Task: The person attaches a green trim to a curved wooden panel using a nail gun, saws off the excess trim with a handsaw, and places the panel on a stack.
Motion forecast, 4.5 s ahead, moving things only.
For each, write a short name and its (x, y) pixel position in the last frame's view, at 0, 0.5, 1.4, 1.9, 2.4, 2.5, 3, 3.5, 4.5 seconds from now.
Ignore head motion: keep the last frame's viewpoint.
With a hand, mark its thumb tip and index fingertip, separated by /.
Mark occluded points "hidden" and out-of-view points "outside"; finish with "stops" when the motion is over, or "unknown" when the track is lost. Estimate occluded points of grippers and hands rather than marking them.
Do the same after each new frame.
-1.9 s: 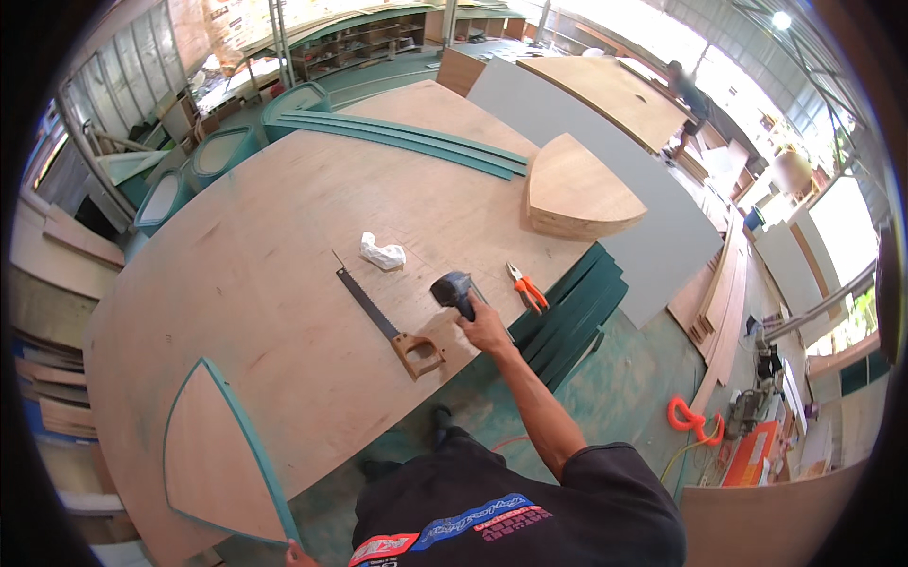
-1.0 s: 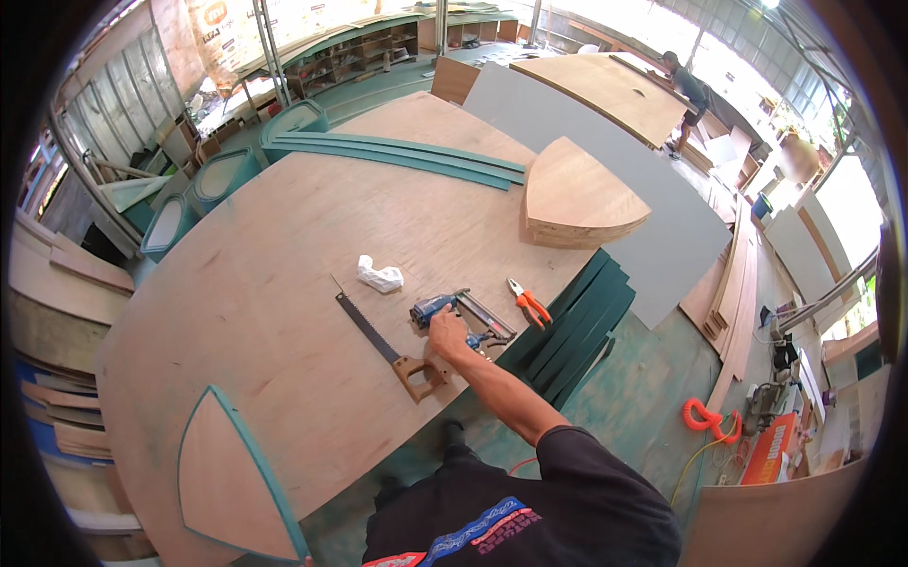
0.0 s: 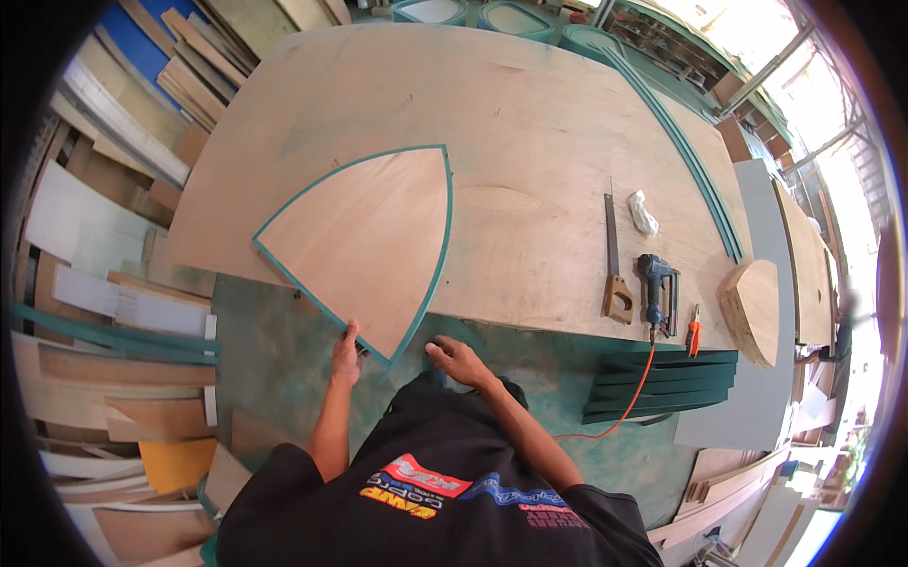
curved wooden panel with green trim: (369, 248) (384, 294) (379, 313) (397, 294) (421, 293) (419, 286) (420, 274) (426, 273) (424, 264)
handsaw with wooden handle: (614, 266) (614, 266) (614, 266) (614, 266) (614, 266) (614, 266) (614, 266) (619, 269) (531, 444)
left hand: (352, 320)/(359, 321) (358, 364)/(381, 359) (409, 224)/(392, 255) (481, 210)/(466, 222) (527, 257)/(511, 250) (518, 273)/(505, 259) (439, 385)/(435, 374) (426, 390)/(423, 377) (450, 255)/(440, 231)
right hand: (429, 351)/(437, 339) (465, 367)/(476, 350) (509, 350)/(474, 368) (491, 378)/(477, 390) (485, 389)/(466, 399) (472, 382)/(451, 390) (485, 370)/(472, 377) (607, 305)/(622, 294) (518, 468)/(517, 479)

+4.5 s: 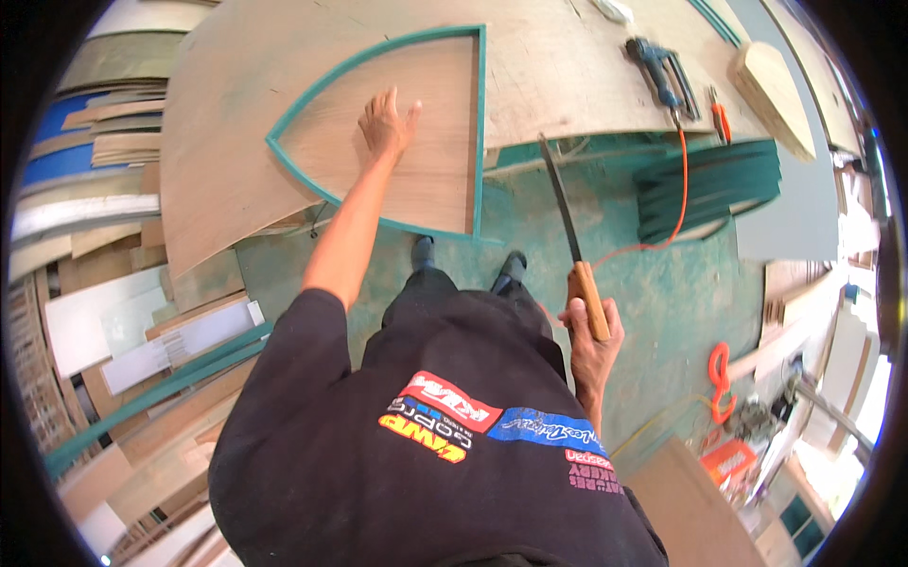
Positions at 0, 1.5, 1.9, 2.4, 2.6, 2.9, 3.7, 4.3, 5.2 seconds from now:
curved wooden panel with green trim: (394, 130) (390, 154) stops
handsaw with wooden handle: (577, 255) (480, 247) (481, 243) (481, 247) (483, 302) (484, 268) (484, 252) (486, 307) (486, 308)
right hand: (578, 295)/(582, 310) (472, 287)/(495, 277) (468, 277)/(491, 267) (472, 285)/(493, 274) (472, 342)/(499, 324) (471, 312)/(495, 295) (468, 293)/(490, 276) (464, 346)/(494, 324) (468, 347)/(494, 324)

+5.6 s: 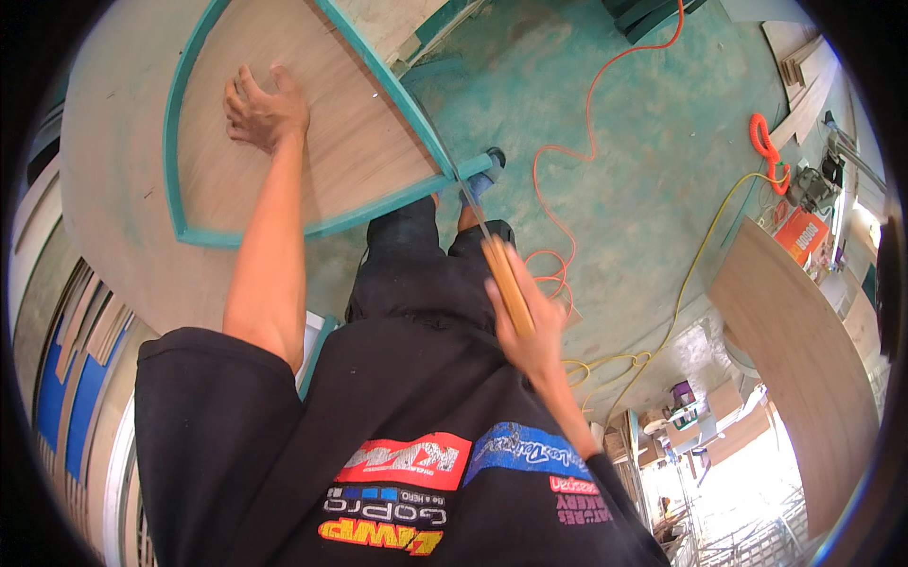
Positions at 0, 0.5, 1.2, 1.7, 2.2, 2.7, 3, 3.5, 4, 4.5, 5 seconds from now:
curved wooden panel with green trim: (295, 130) (295, 131) (296, 128) (297, 126) (295, 128) (290, 125) (282, 114) (278, 107) (283, 113) (270, 111) (258, 130)
handsaw with wooden handle: (490, 241) (496, 255) (502, 274) (489, 245) (481, 223) (578, 228) (567, 239) (521, 278) (499, 236) (564, 234) (566, 242)
right hand: (498, 294)/(513, 251) (502, 300)/(517, 260) (506, 304)/(520, 262) (496, 279)/(506, 238) (496, 259)/(499, 218) (574, 247)/(584, 231) (567, 255)/(574, 243) (518, 285)/(536, 251) (493, 250)/(507, 223) (558, 245)/(566, 235) (590, 265)/(588, 271)

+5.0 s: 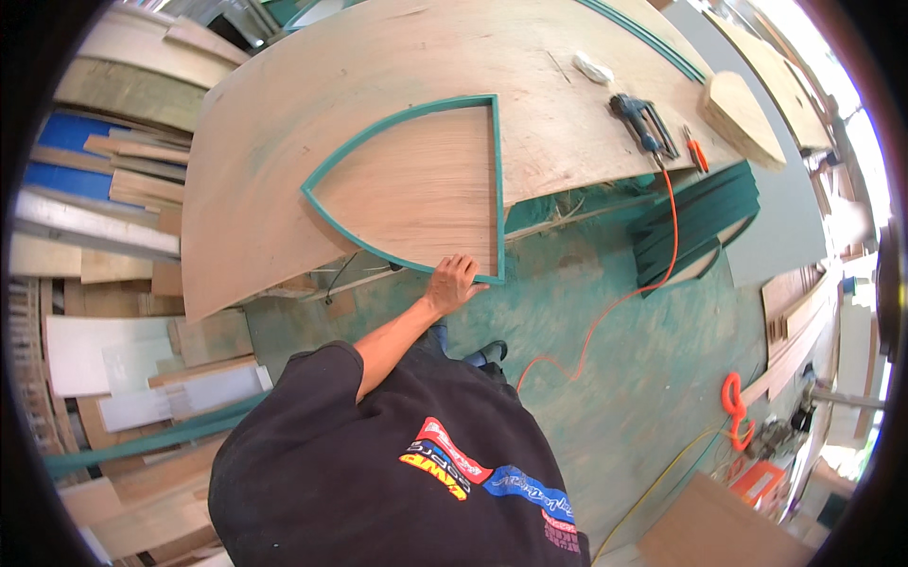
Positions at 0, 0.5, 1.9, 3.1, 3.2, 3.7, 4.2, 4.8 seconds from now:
curved wooden panel with green trim: (421, 187) (420, 188) (394, 209) (442, 209) (444, 207) (450, 202) (459, 186) (400, 123)
handsaw with wooden handle: (537, 392) (536, 402) (716, 170) (694, 112) stops
left hand: (487, 289)/(476, 274) (478, 289)/(467, 275) (389, 282)/(394, 293) (461, 278)/(466, 293) (462, 278)/(465, 291) (394, 275)/(407, 279) (365, 234)/(382, 242) (266, 198)/(286, 214)
right hand: (539, 450)/(534, 456) (547, 411)/(540, 417) (754, 182)/(745, 184) (657, 174)/(651, 174) (639, 206)/(633, 205) (584, 228)/(583, 231) (534, 189)/(547, 211) (427, 70)/(467, 117)

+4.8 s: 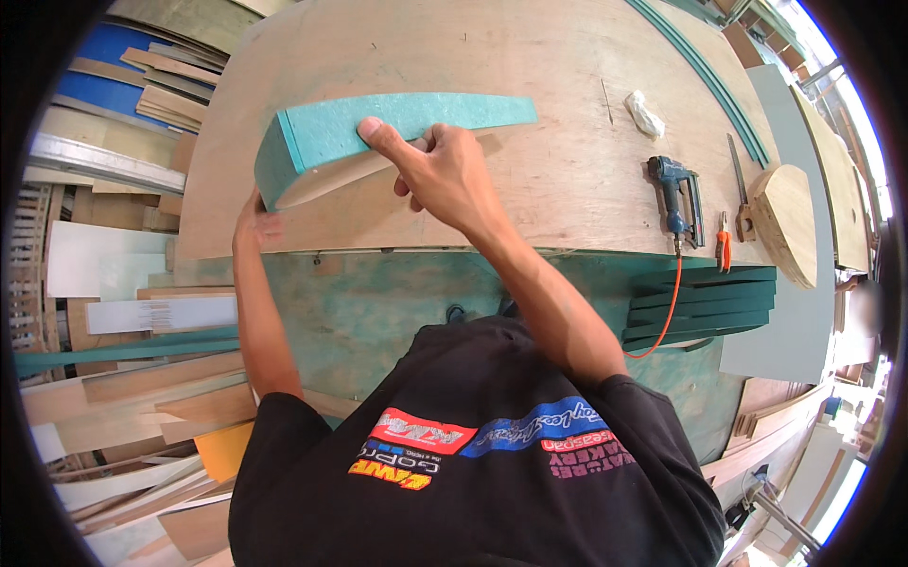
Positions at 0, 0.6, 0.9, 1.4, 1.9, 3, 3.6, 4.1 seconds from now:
curved wooden panel with green trim: (376, 145) (343, 110) (372, 94) (372, 83) (376, 82) (509, 230) (692, 499) (676, 507)
left hand: (245, 187)/(266, 200) (252, 81)/(270, 111) (274, 51)/(283, 88) (267, 55)/(284, 87) (267, 63)/(286, 94) (490, 153)/(409, 162) (705, 489)/(683, 458) (645, 552)/(655, 522)
right hand: (359, 134)/(411, 189) (386, 38)/(427, 91) (442, 121)/(451, 134) (550, 251)/(545, 263) (529, 246)/(527, 257) (544, 432)/(540, 436) (597, 445)/(590, 441) outside

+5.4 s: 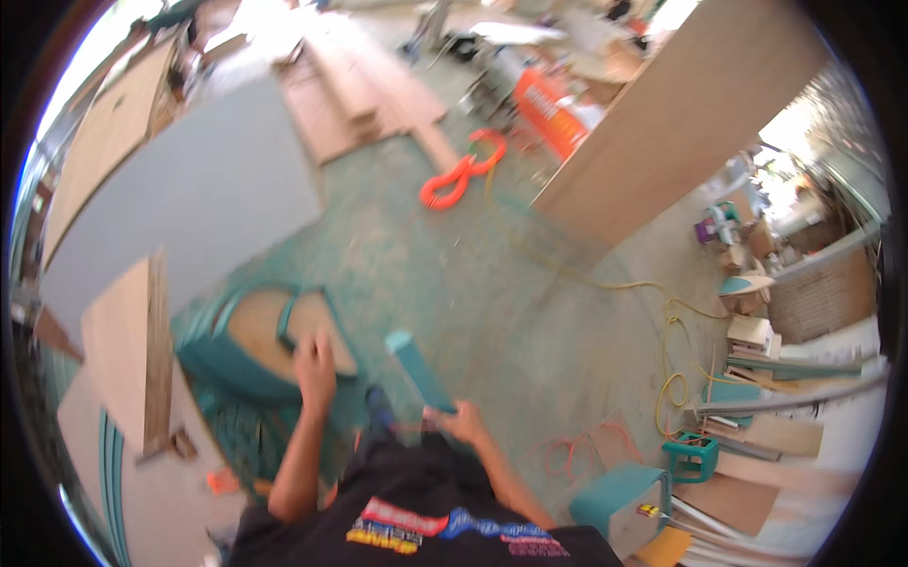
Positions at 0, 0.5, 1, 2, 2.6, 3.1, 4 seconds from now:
curved wooden panel with green trim: (420, 376) (428, 419) (381, 363) (341, 325) (338, 329) stops
orange air hose: (344, 486) (344, 486) (344, 486) (344, 486) (344, 486) (344, 486) (395, 512)
left hand: (329, 338)/(335, 356) (383, 390)/(380, 402) (390, 377)/(358, 373) (330, 319)/(318, 320) (319, 318)/(313, 319) (366, 374)/(360, 376) (392, 503)/(387, 499)
right hand: (427, 414)/(440, 409) (427, 457)/(444, 443) (497, 465)/(501, 463) (498, 477)/(501, 480) (483, 452)/(487, 453) (474, 455)/(477, 457) (524, 447)/(528, 454)

